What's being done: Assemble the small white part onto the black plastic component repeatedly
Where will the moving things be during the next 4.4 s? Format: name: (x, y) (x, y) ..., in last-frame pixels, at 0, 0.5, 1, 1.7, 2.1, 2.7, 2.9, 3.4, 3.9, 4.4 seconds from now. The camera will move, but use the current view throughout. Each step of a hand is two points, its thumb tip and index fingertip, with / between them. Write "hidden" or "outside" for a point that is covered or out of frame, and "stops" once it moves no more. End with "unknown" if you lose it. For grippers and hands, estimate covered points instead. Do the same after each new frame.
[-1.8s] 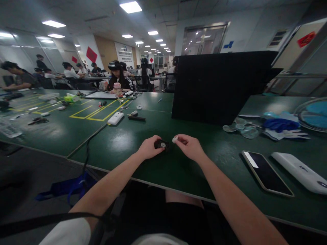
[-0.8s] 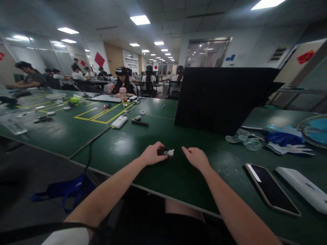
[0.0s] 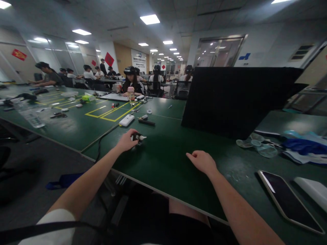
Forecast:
black plastic component: (136, 137) (123, 132) (134, 128) (197, 158) (177, 139) (170, 146) (170, 148) (171, 152) stops
small round whitish disc: (137, 137) (138, 142) (138, 142) (138, 142) (138, 142) (169, 155) (180, 159) (176, 150) (175, 152) hidden
left hand: (135, 141)/(136, 133) (125, 135)/(127, 128) (135, 130)/(131, 126) (197, 163)/(195, 153) (177, 142)/(174, 136) (169, 150)/(169, 141) (170, 151)/(169, 142) (175, 157)/(173, 148) stops
right hand: (187, 154)/(191, 160) (187, 155)/(191, 160) (186, 156)/(191, 161) (207, 140)/(201, 151) (190, 150)/(189, 148) (180, 161)/(181, 159) (179, 161)/(179, 159) (180, 152)/(176, 151) (179, 155)/(174, 155) (177, 154)/(175, 154)

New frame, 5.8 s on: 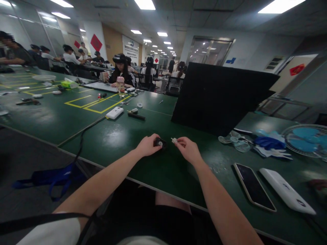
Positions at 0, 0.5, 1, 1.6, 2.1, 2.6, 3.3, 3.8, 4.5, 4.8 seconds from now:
black plastic component: (159, 143) (160, 145) (160, 146) (119, 130) (114, 128) (121, 116) (181, 150) (154, 132) (160, 142) (160, 142)
small white key-shaped part: (174, 141) (166, 147) (168, 147) (126, 131) (120, 132) (167, 152) stops
small round whitish disc: (160, 144) (162, 145) (163, 146) hidden hidden (122, 130) (122, 130) (122, 130) (172, 143) (168, 143)
left hand: (160, 146)/(160, 139) (163, 150)/(163, 142) (163, 151)/(163, 142) (121, 134)/(123, 126) (114, 130)/(116, 123) (122, 118)/(117, 116) (182, 153)/(179, 144) (156, 133)/(152, 129) (159, 144)/(160, 136) (162, 146)/(163, 138)
right hand: (175, 143)/(175, 140) (167, 144)/(170, 151) (180, 144)/(183, 154) (178, 148)/(182, 154) (178, 148)/(182, 154) (178, 148)/(182, 154) (195, 135)/(195, 146) (178, 152)/(173, 146) (174, 144)/(172, 141) (164, 144)/(162, 144)

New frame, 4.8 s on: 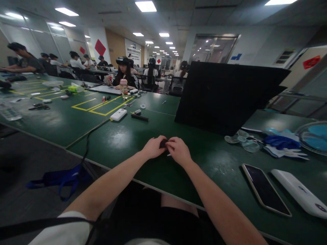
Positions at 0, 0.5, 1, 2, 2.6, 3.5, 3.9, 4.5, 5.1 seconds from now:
black plastic component: (163, 144) (163, 143) (165, 147) (165, 147) (165, 147) (158, 142) (124, 135) (120, 124) (155, 135)
small white key-shaped part: (169, 155) (172, 157) (172, 144) (173, 146) (174, 147) (166, 143) (129, 136) stops
small round whitish disc: (172, 144) (164, 143) (169, 148) (168, 148) (170, 149) (161, 143) (162, 147) (163, 155) (163, 155)
left hand: (166, 148)/(167, 140) (165, 146)/(164, 138) (169, 153)/(167, 145) (169, 153)/(166, 145) (169, 153)/(167, 145) (161, 147)/(161, 138) (124, 138)/(129, 131) (122, 124)/(116, 120) (157, 137)/(154, 131)
right hand: (168, 146)/(165, 145) (173, 157)/(171, 154) (173, 145)/(172, 143) (174, 147)/(172, 144) (175, 146)/(174, 147) (181, 141)/(182, 152) (176, 144)/(179, 154) (176, 144)/(180, 154) (181, 141)/(182, 151)

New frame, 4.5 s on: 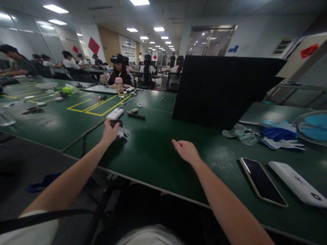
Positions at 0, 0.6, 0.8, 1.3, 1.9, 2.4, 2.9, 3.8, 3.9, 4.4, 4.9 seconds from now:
black plastic component: (116, 123) (152, 132) (173, 144) (159, 129) (161, 138) (157, 131) (162, 137) (162, 141) (162, 142) (163, 143) (151, 138)
small white key-shaped part: (126, 134) (126, 134) (126, 134) (126, 134) (160, 154) (165, 156) (170, 159) (173, 160) (173, 155) (170, 144) (157, 139)
small round whitish disc: (121, 134) (121, 134) (121, 134) (121, 134) (121, 134) (121, 134) (168, 150) (163, 141) (163, 142) (165, 145) (152, 139)
left hand: (118, 124)/(111, 119) (154, 135)/(151, 129) (176, 149)/(174, 141) (158, 130)/(156, 127) (162, 137)/(159, 131) (158, 131)/(154, 125) (162, 139)/(161, 131) (162, 145)/(161, 137) (164, 146)/(162, 138) (166, 149)/(164, 141) (152, 143)/(152, 134)
right hand: (173, 141)/(177, 151) (178, 137)/(179, 147) (181, 138)/(180, 140) (167, 148)/(168, 142) (165, 149)/(164, 147) (157, 163)/(154, 152) (167, 149)/(167, 148) (174, 161)/(170, 158) (174, 155)/(171, 155) (171, 144)/(169, 142) (179, 137)/(178, 143)

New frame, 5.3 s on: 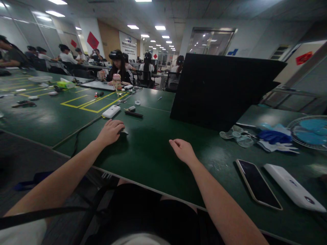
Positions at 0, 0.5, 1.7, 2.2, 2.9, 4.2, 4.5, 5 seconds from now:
black plastic component: (135, 129) (120, 120) (168, 137) (159, 134) (161, 138) (161, 143) stops
small white key-shaped part: (125, 132) (130, 129) (130, 129) hidden hidden (179, 140) (177, 143) (178, 163)
small round whitish disc: (137, 136) (122, 133) (122, 133) (144, 139) (174, 146) (163, 143) stops
left hand: (118, 135)/(126, 128) (124, 121)/(117, 116) (169, 138)/(167, 131) (160, 136)/(157, 129) (160, 140)/(159, 133) (163, 147)/(161, 138) stops
right hand: (170, 141)/(171, 147) (171, 143)/(171, 146) (184, 133)/(176, 136) (165, 154)/(166, 151) (174, 146)/(172, 143) (174, 140)/(176, 134) (171, 144)/(172, 140) (171, 144)/(166, 141)

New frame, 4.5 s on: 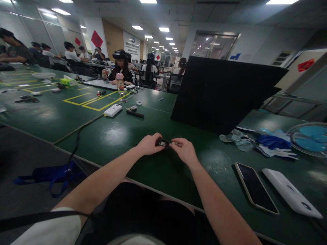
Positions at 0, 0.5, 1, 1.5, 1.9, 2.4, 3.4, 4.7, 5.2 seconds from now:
black plastic component: (161, 143) (161, 143) (159, 140) (163, 144) (161, 143) (161, 144) (162, 144) (95, 122) (126, 125)
small white key-shaped part: (177, 144) (177, 164) (176, 155) (177, 138) (167, 145) (167, 145) (168, 146) (110, 134) (110, 134)
small round whitish disc: (162, 144) (161, 142) (160, 141) (165, 145) (162, 144) (163, 145) (164, 145) (100, 132) (100, 132)
left hand: (163, 147)/(162, 139) (164, 148)/(163, 140) (161, 144)/(159, 136) (165, 150)/(164, 142) (164, 149)/(163, 140) (165, 150)/(163, 141) (165, 149)/(164, 141) (101, 125)/(95, 118) (127, 125)/(123, 120)
right hand: (172, 144)/(172, 141) (171, 145)/(167, 142) (170, 155)/(176, 153) (175, 139)/(175, 137) (168, 145)/(167, 145) (170, 145)/(168, 144) (169, 145)/(170, 148) (167, 149)/(170, 155) (168, 150)/(170, 155)

